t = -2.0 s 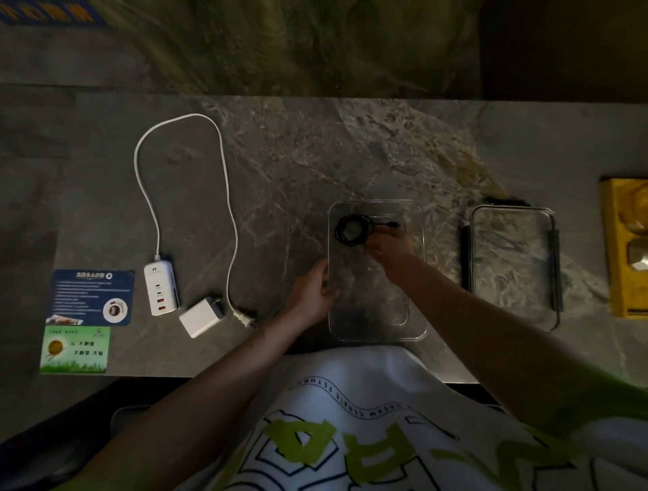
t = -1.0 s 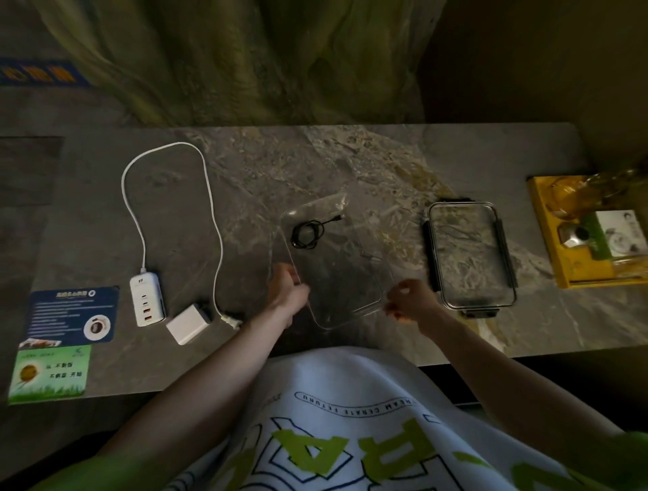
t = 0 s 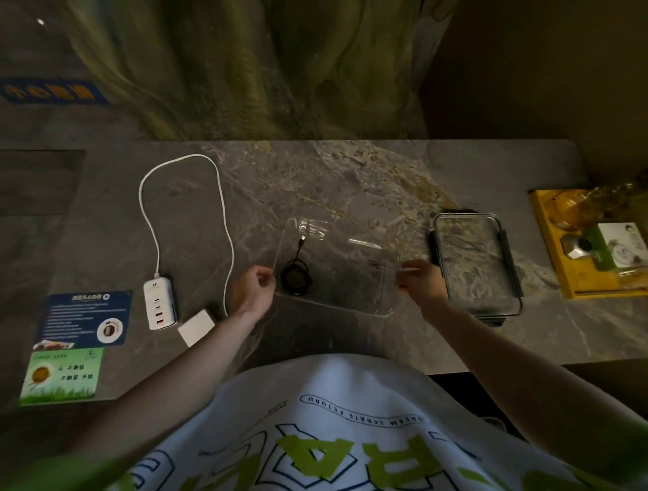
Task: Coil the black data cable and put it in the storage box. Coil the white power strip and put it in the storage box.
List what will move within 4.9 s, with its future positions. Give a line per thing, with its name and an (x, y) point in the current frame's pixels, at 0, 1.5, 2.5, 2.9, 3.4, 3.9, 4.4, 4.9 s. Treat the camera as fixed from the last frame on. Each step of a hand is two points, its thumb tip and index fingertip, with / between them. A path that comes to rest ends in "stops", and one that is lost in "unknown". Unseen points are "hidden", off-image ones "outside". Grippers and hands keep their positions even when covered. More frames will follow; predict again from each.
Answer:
white power strip with cord: (160, 303) (162, 300) (153, 292) (135, 276) (163, 223) (153, 172) (216, 50) (239, 88)
left hand: (273, 278)/(273, 274) (168, 305)/(135, 295) (145, 312)/(140, 282) (97, 293)/(123, 255) (173, 254)/(181, 181) (195, 206)/(163, 131) (219, 121)/outside (207, 132)/(274, 37)
right hand: (397, 280)/(398, 270) (192, 279)/(167, 251) (178, 274)/(152, 253) (170, 230)/(165, 224) (205, 283)/(206, 283) (282, 248)/(290, 257) (304, 173)/(309, 170) (309, 24)/(312, 38)

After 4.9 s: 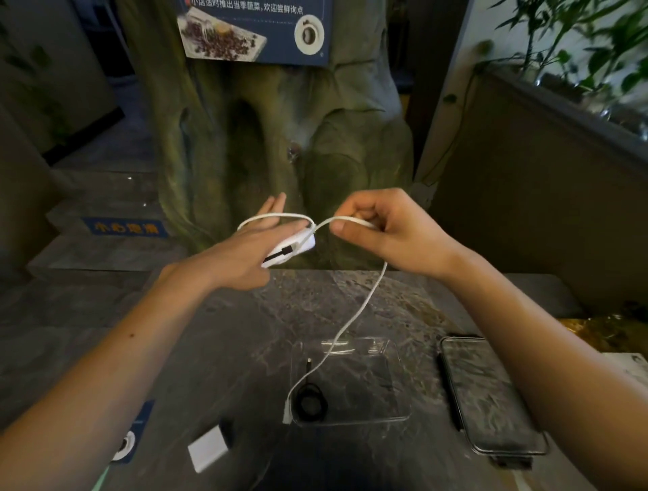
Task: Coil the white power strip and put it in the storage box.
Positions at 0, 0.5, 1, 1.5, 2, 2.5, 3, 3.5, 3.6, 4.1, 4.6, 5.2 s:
white power strip with cord: (289, 247) (323, 283) (244, 195) (255, 224) (182, 235) (233, 288) (264, 259) (216, 211) (218, 215) (235, 258) (266, 306) (296, 307)
left hand: (262, 269)/(310, 219) (305, 324)/(366, 250) (275, 237)/(251, 164) (244, 256)/(261, 182) (167, 269)/(197, 211) (226, 315)/(260, 255) (280, 298)/(276, 205) (255, 241)/(214, 171) (251, 246)/(215, 173) (255, 294)/(250, 225) (282, 335)/(305, 280) (299, 317)/(330, 277)
right hand: (332, 226)/(333, 232) (330, 203)/(333, 211) (311, 269)/(317, 285) (272, 276)/(265, 281) (234, 264)/(234, 272) (240, 214)/(252, 220) (269, 244)/(273, 253) (274, 266)/(286, 289) (277, 271)/(289, 292) (276, 273)/(285, 279) (266, 240)/(277, 236) (273, 251)/(270, 258)

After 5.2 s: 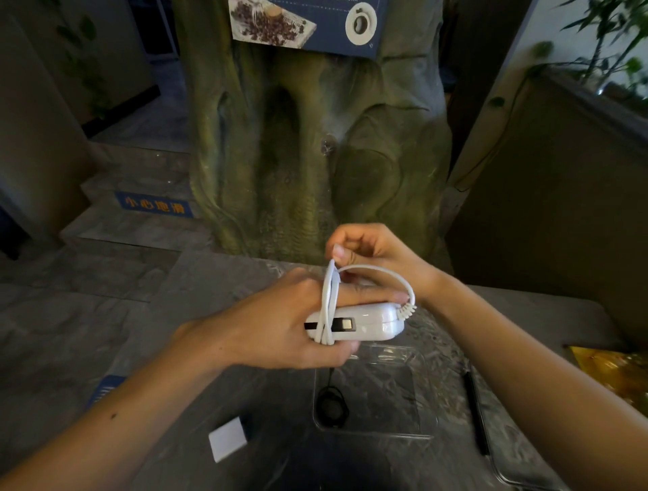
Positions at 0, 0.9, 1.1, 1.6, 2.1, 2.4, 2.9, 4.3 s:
white power strip with cord: (354, 323) (310, 276) (308, 281) (330, 297) (341, 304) (336, 305) (346, 311) (305, 290)
left hand: (360, 336)/(400, 298) (314, 273)/(324, 262) (297, 264)/(315, 259) (310, 268)/(331, 260) (321, 273)/(343, 266) (318, 278)/(343, 273) (334, 281)/(356, 286) (319, 280)/(314, 283)
right hand: (330, 258)/(326, 265) (353, 258)/(341, 278) (353, 270)/(340, 283) (385, 261)/(377, 275) (366, 279)/(357, 280) (362, 301)/(339, 292) (372, 299)/(360, 285) (416, 294)/(404, 293)

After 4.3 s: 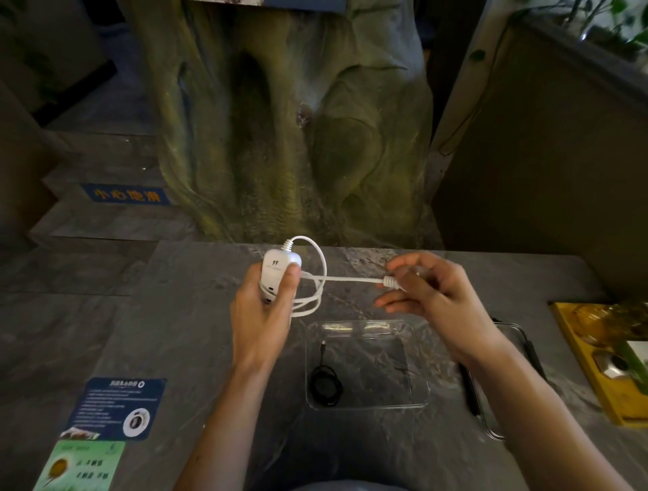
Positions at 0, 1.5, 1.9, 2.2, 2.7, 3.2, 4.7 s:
white power strip with cord: (279, 278) (361, 333) (365, 322) (354, 309) (355, 308) (373, 312) (394, 342)
left hand: (294, 266)/(290, 269) (366, 312)/(377, 304) (370, 313)/(370, 273) (359, 301)/(366, 277) (370, 307)/(365, 285) (382, 316)/(361, 281) (322, 348)/(304, 331)
right hand: (398, 272)/(385, 271) (369, 225)/(362, 228) (382, 250)/(379, 248) (386, 284)/(375, 280) (397, 290)/(377, 301) (396, 310)/(388, 310) (406, 344)/(402, 344)

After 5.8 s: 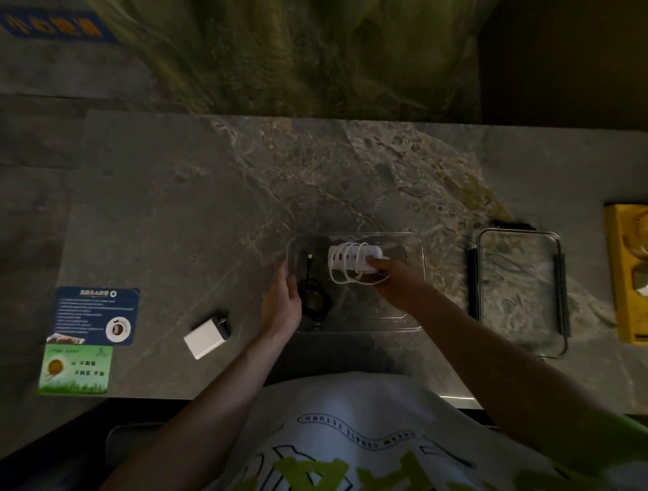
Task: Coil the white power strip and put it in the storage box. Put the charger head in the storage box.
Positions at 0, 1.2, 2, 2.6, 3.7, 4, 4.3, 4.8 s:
white power strip with cord: (354, 258) (321, 258) stops
white charger head: (206, 338) (206, 338) (206, 338) hidden (324, 263) (383, 270) (393, 267) (397, 263)
left hand: (292, 273)/(287, 252) (294, 271)/(289, 254) (296, 272)/(292, 257) (244, 341)/(222, 300) (333, 285)/(326, 242) (378, 286)/(385, 254) (389, 280)/(397, 250) (389, 275)/(393, 252)
right hand: (364, 260)/(362, 259) (334, 258)/(342, 253) (354, 269)/(357, 255) (400, 304)/(410, 266) (433, 315)/(429, 277) (433, 313)/(430, 277) (429, 313)/(424, 278) (427, 315)/(422, 279)

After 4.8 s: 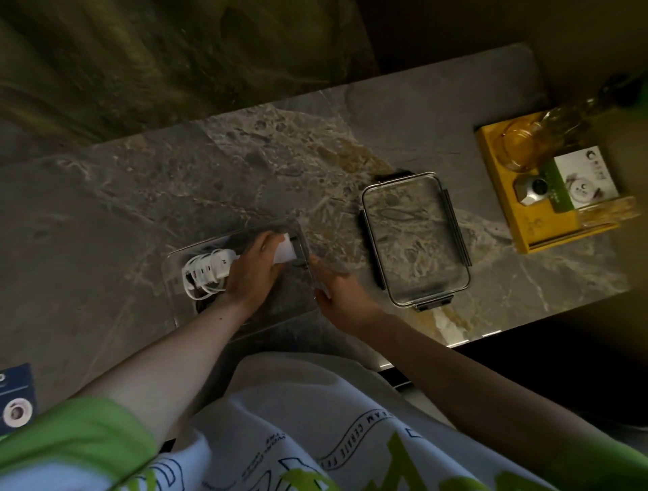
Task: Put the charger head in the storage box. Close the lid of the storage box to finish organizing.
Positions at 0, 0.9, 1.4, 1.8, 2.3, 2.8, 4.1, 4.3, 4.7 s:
clear lid with black clips: (415, 240) (415, 240) (415, 240) (416, 241) (407, 238) (403, 238) (365, 188) (331, 170) (215, 141)
left hand: (281, 263)/(279, 239) (270, 272)/(274, 247) (269, 244)/(289, 225) (403, 241)/(401, 193) (398, 218)/(397, 173) (391, 207)/(381, 180) (304, 185)/(279, 154) (240, 181)/(216, 147) (24, 184)/(6, 159)
right hand: (324, 291)/(311, 257) (322, 291)/(310, 256) (357, 290)/(360, 257) (434, 310)/(442, 301) (434, 307)/(436, 303) (435, 296)/(436, 292) (451, 252)/(450, 233) (427, 235)/(426, 209) (340, 193)/(342, 158)

